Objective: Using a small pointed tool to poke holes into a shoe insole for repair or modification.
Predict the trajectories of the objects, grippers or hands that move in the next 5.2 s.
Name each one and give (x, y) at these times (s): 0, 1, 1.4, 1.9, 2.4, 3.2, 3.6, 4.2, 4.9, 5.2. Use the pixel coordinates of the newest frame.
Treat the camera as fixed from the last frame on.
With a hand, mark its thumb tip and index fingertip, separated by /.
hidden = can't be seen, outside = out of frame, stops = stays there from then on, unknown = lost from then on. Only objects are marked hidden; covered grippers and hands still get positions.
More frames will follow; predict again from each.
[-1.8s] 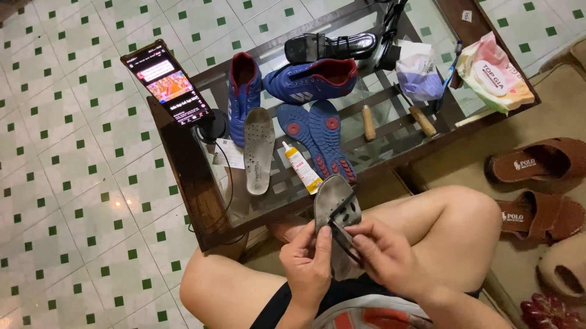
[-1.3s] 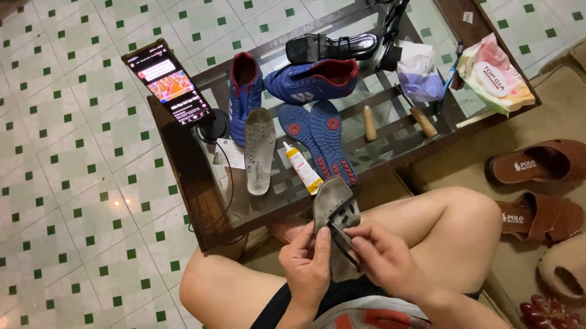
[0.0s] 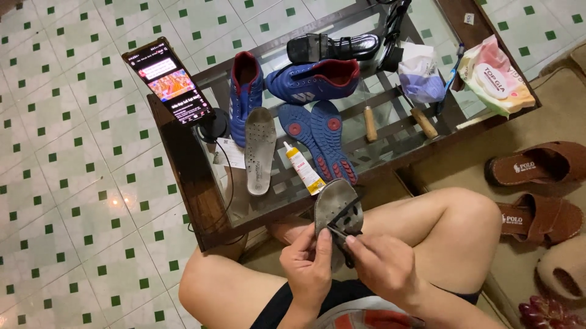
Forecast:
gray perforated insole: (338, 222) (339, 222) (336, 228) (337, 228) (336, 227) (337, 219) (339, 209) (347, 210) (362, 243) (362, 252)
pointed metal tweezers: (339, 232) (340, 233) (341, 235) (343, 234) (342, 234) (342, 230) (342, 222) (347, 224) (367, 249) (361, 261)
black shoelace: (339, 218) (340, 218) (333, 218) (334, 218) (333, 218) (336, 215) (338, 210) (344, 211) (354, 233) (356, 253)
left hand: (325, 236)/(328, 224) (327, 236)/(329, 223) (324, 236)/(324, 221) (325, 236)/(325, 221) (324, 235)/(325, 222) (326, 233)/(324, 219) (328, 228)/(329, 213) (335, 228)/(335, 214) (348, 257)/(352, 241) (349, 269)/(349, 248)
right hand: (353, 248)/(352, 238) (353, 249)/(352, 238) (355, 248)/(348, 238) (356, 245)/(350, 237) (356, 246)/(351, 236) (354, 243)/(348, 233) (353, 239)/(353, 227) (359, 241)/(356, 229) (384, 256)/(369, 252) (374, 286)/(374, 272)

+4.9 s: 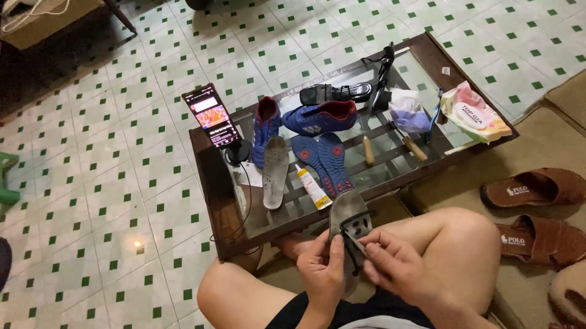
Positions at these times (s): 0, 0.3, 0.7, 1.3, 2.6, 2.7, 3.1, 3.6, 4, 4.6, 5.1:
gray perforated insole: (350, 230) (349, 236) (351, 245) (350, 252) (334, 220) (334, 219) (334, 221) (335, 219) (335, 220) (333, 216) (332, 212)
pointed metal tweezers: (357, 244) (349, 245) (359, 250) (352, 254) (342, 238) (340, 234) (343, 241) (344, 239) (341, 231) stops
black shoelace: (346, 230) (345, 240) (348, 241) (345, 247) (331, 218) (330, 216) (332, 223) stops
left hand: (338, 241)/(341, 230) (338, 249)/(339, 234) (338, 251)/(339, 237) (335, 256)/(337, 242) (325, 234)/(323, 224) (325, 234)/(322, 223) (325, 233)/(323, 223) (325, 233)/(323, 222) (324, 234)/(322, 223) (324, 231)/(322, 221) (324, 230)/(318, 217)
right hand: (371, 249)/(360, 248) (362, 270)/(359, 250) (370, 269)/(370, 251) (372, 269)/(363, 259) (353, 244)/(343, 239) (353, 243)/(344, 235) (354, 245)/(344, 243) (351, 249)/(346, 237) (350, 242)/(346, 225) (351, 245)/(340, 238) (352, 243)/(350, 228)

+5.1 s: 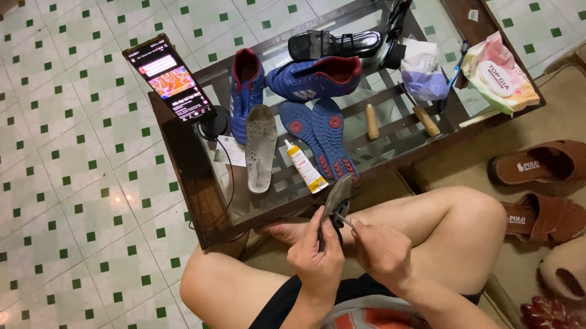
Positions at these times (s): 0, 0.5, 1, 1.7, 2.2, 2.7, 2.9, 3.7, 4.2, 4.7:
gray perforated insole: (335, 205) (332, 200) (325, 207) (334, 208) (328, 206) (323, 204) stops
pointed metal tweezers: (346, 222) (358, 210) (395, 129) (384, 182) (374, 231) (347, 222) (345, 219) (340, 217) stops
black shoelace: (336, 222) (339, 220) (359, 181) (385, 152) stops
left hand: (326, 224)/(319, 210) (321, 216)/(318, 204) (307, 209)/(310, 197) (299, 226)/(307, 207) (318, 222)/(319, 208) (321, 220)/(325, 207) (322, 221)/(326, 212) (319, 219)/(326, 224) (322, 219)/(331, 220) (320, 220)/(330, 217)
right hand: (355, 234)/(355, 221) (367, 221)/(367, 207) (392, 139)/(396, 142) (356, 214)/(350, 204) (360, 228)/(359, 205) (361, 235)/(357, 223) (359, 231)/(356, 220) (355, 225)/(353, 220) (354, 228)/(353, 216) (351, 231)/(352, 219)

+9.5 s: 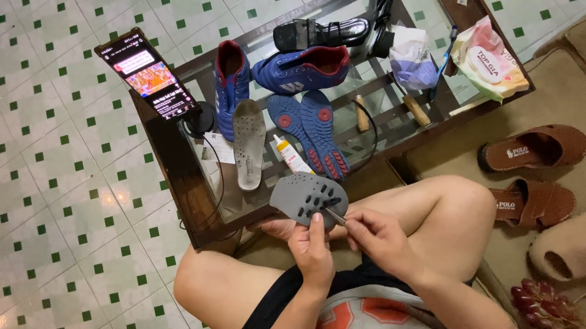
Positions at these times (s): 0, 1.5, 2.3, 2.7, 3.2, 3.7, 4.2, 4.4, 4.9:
black shoelace: (375, 146) (370, 147) (364, 149) (364, 150) (359, 154) (348, 161) (348, 165) stops
right hand: (351, 224)/(345, 225) (352, 224)/(344, 221) (351, 231)/(351, 218) (353, 225)/(343, 222) (352, 225)/(347, 217) (349, 226)/(350, 215) (349, 225)/(348, 215) (352, 223)/(340, 220) (352, 223)/(341, 219)

